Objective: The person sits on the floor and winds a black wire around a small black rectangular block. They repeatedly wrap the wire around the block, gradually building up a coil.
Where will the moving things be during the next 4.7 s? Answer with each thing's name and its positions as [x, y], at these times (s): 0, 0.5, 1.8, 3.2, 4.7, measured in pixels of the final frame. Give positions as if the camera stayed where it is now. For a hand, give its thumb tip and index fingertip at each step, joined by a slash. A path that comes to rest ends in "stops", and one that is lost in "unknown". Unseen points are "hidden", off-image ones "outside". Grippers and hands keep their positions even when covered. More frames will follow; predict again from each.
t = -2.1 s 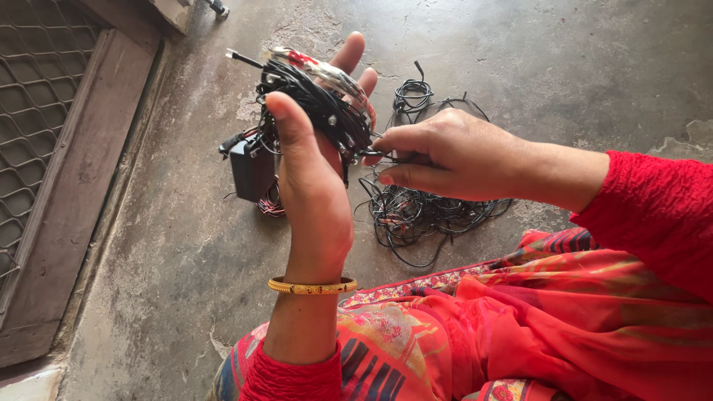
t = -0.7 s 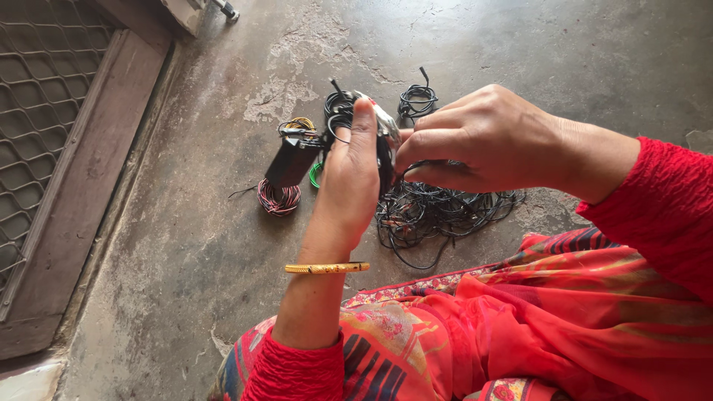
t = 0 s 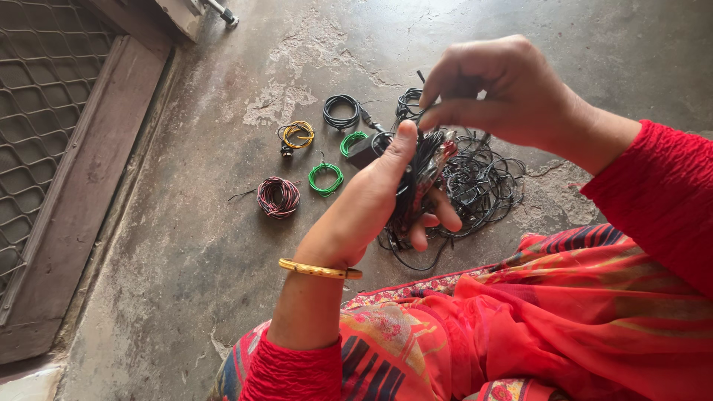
black string-light wire coil with adapter block: [412, 178] [386, 149] [362, 141] [316, 111] [367, 143]
left hand: [403, 125]/[448, 170] [321, 99]/[419, 93] [387, 127]/[397, 164] [257, 87]/[316, 48] [366, 116]/[409, 145]
right hand: [428, 122]/[432, 104] [416, 110]/[400, 104] [416, 175]/[415, 160] [396, 167]/[382, 163] [403, 174]/[403, 147]

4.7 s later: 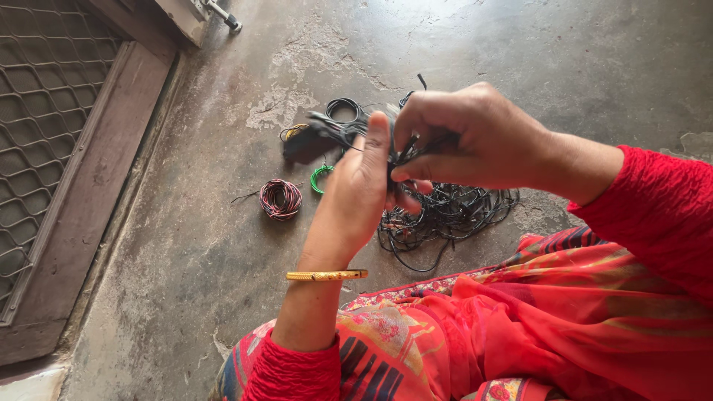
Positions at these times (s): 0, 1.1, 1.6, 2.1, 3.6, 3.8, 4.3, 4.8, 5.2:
black string-light wire coil with adapter block: [370, 145] [334, 126] [314, 115] [352, 134] [315, 117] [303, 116] [338, 130] [373, 152] [387, 166]
left hand: [369, 118]/[411, 147] [257, 93]/[349, 61] [252, 92]/[315, 59] [379, 112]/[383, 162] [247, 91]/[312, 59] [233, 81]/[312, 60] [344, 112]/[377, 121] [369, 115]/[414, 147] [380, 121]/[423, 162]
right hand: [405, 175]/[405, 148] [400, 133]/[382, 136] [397, 197]/[384, 182] [409, 198]/[404, 185] [401, 155]/[389, 156] [398, 182]/[381, 176] [400, 200]/[393, 188] [408, 188]/[409, 169] [412, 169]/[426, 140]

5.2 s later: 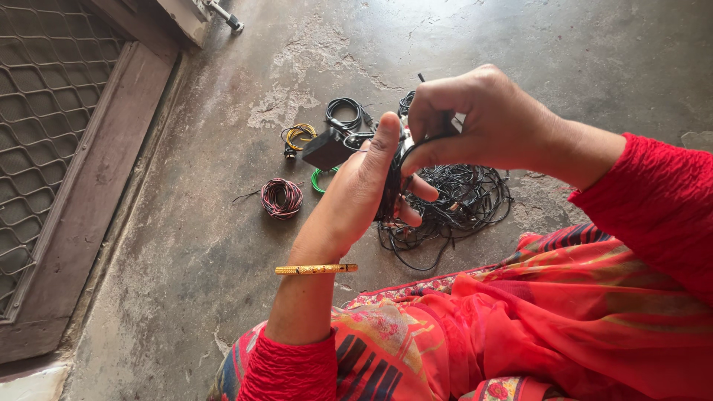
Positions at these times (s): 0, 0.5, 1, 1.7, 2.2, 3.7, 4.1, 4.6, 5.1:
black string-light wire coil with adapter block: [388, 165] [397, 173] [385, 157] [332, 117] [307, 112] [382, 144] [341, 121] [306, 111] [347, 137]
left hand: [381, 119]/[424, 161] [377, 112]/[434, 163] [321, 104]/[428, 123] [235, 87]/[330, 52] [268, 106]/[315, 62] [298, 99]/[420, 100] [234, 90]/[358, 65] [233, 104]/[302, 59] [353, 119]/[398, 147]
right hand: [413, 168]/[427, 138] [420, 141]/[417, 112] [418, 102]/[407, 100] [392, 166]/[377, 159] [400, 214]/[392, 189] [419, 96]/[408, 97] [414, 132]/[386, 128] [396, 198]/[382, 177] [404, 198]/[407, 178]

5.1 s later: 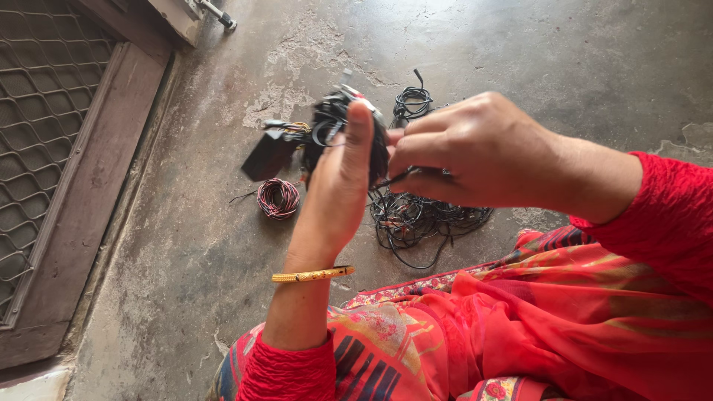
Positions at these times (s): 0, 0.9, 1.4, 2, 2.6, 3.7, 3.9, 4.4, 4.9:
black string-light wire coil with adapter block: [343, 134] [401, 169] [373, 143] [311, 109] [331, 124] [399, 165] [385, 150] [325, 117] [293, 110]
left hand: [348, 115]/[395, 144] [361, 110]/[431, 179] [272, 89]/[411, 99] [214, 83]/[313, 44] [330, 115]/[377, 112] [347, 113]/[441, 156] [300, 95]/[429, 117] [210, 85]/[338, 64] [211, 91]/[289, 50]
right hand: [401, 194]/[404, 174] [420, 113]/[416, 100] [412, 98]/[404, 107] [392, 180]/[383, 168] [395, 199]/[395, 183] [421, 101]/[410, 82] [417, 94]/[405, 92] [396, 140]/[386, 149] [387, 207]/[375, 192]

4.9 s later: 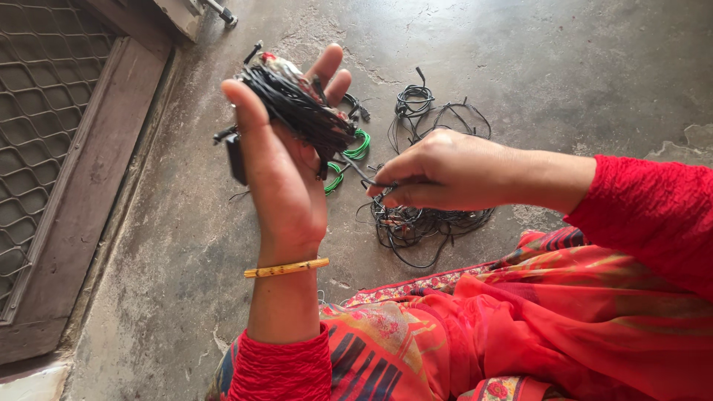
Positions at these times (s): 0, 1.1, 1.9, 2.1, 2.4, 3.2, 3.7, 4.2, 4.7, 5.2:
black string-light wire coil with adapter block: [295, 109] [406, 176] [355, 133] [339, 125] [319, 118] [349, 139] [403, 187] [401, 174] [361, 136] [308, 115]
left hand: [214, 90]/[292, 49] [386, 117]/[444, 166] [255, 90]/[385, 86] [234, 90]/[359, 69] [216, 91]/[321, 73] [364, 110]/[405, 152] [395, 129]/[444, 156] [359, 118]/[441, 169] [238, 93]/[391, 95] [191, 91]/[299, 64]
right hand: [389, 207]/[377, 192] [423, 124]/[428, 108] [411, 128]/[400, 126] [413, 145]/[409, 143] [398, 181]/[393, 159] [406, 184]/[408, 166] [418, 144]/[424, 124] [420, 116]/[408, 99] [407, 109]/[403, 120] [392, 173]/[373, 163]

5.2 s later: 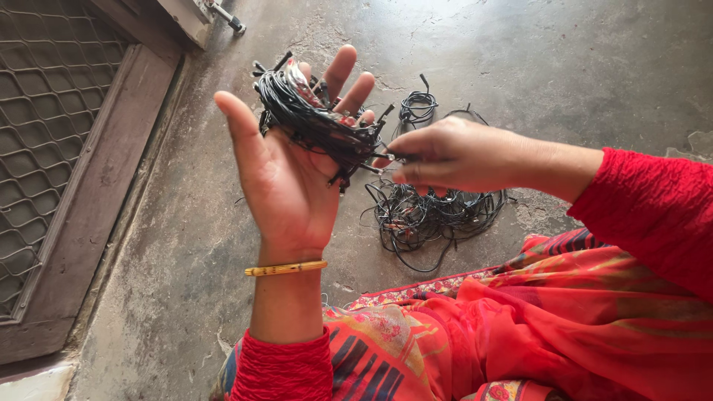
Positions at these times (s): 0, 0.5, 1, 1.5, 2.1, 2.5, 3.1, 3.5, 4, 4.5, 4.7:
black string-light wire coil with adapter block: [316, 118] [318, 124] [411, 169] [398, 151] [331, 128] [356, 143] [430, 179] [397, 146] [346, 120] [317, 119] [341, 125]
left hand: [205, 93]/[310, 69] [316, 107]/[332, 82] [370, 124]/[439, 156] [308, 114]/[426, 106] [242, 119]/[322, 74] [349, 109]/[401, 122] [397, 113]/[460, 165] [317, 102]/[427, 103] [266, 95]/[332, 66] [291, 84]/[347, 66] [345, 102]/[383, 98]
right hand: [398, 176]/[379, 167] [406, 199]/[396, 187] [434, 103]/[439, 95] [437, 95]/[429, 108] [411, 200]/[403, 181] [419, 197]/[424, 177] [450, 107]/[451, 92] [445, 107]/[427, 100] [419, 168]/[415, 164] [414, 215]/[400, 198] [419, 199]/[419, 184]

